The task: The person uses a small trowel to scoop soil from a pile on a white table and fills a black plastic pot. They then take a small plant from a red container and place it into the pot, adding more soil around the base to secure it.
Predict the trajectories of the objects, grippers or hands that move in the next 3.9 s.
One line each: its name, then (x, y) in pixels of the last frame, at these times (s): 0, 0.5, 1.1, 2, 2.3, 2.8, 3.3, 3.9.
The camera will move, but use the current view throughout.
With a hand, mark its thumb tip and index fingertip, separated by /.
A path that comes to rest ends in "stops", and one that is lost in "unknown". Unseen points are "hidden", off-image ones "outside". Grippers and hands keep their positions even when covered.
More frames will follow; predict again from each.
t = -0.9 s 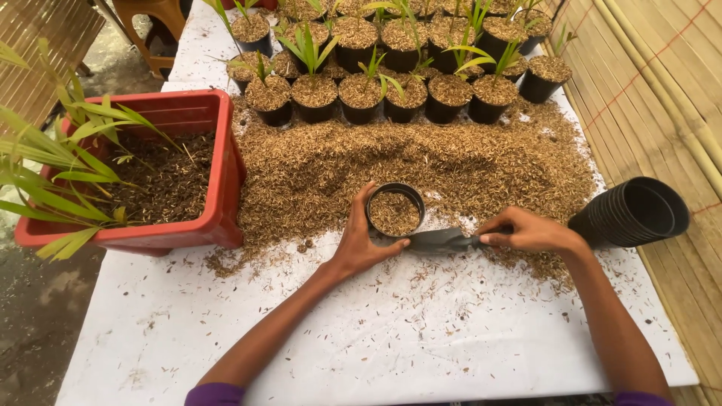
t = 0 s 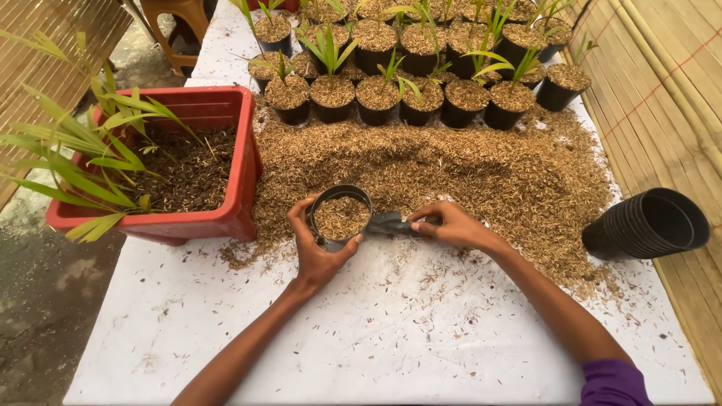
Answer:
small black plastic pot with soil: (341, 217) (356, 227) (325, 223) (338, 249) (370, 244) (413, 221) stops
small dark garden trowel: (391, 226) (432, 204) (405, 240) (369, 215) (417, 199) (485, 185) (473, 203) (473, 206)
left hand: (362, 241)/(313, 202) (374, 252)/(332, 211) (348, 244)/(297, 217) (359, 271)/(314, 236) (387, 270)/(348, 228) (429, 244)/(396, 202) (425, 249)/(396, 186) (411, 228)/(398, 192)
right hand: (416, 230)/(410, 225) (458, 211)/(453, 202) (433, 246)/(423, 242) (391, 223)/(382, 214) (438, 211)/(431, 200) (513, 191)/(505, 179) (502, 198)/(492, 190) (502, 205)/(487, 196)

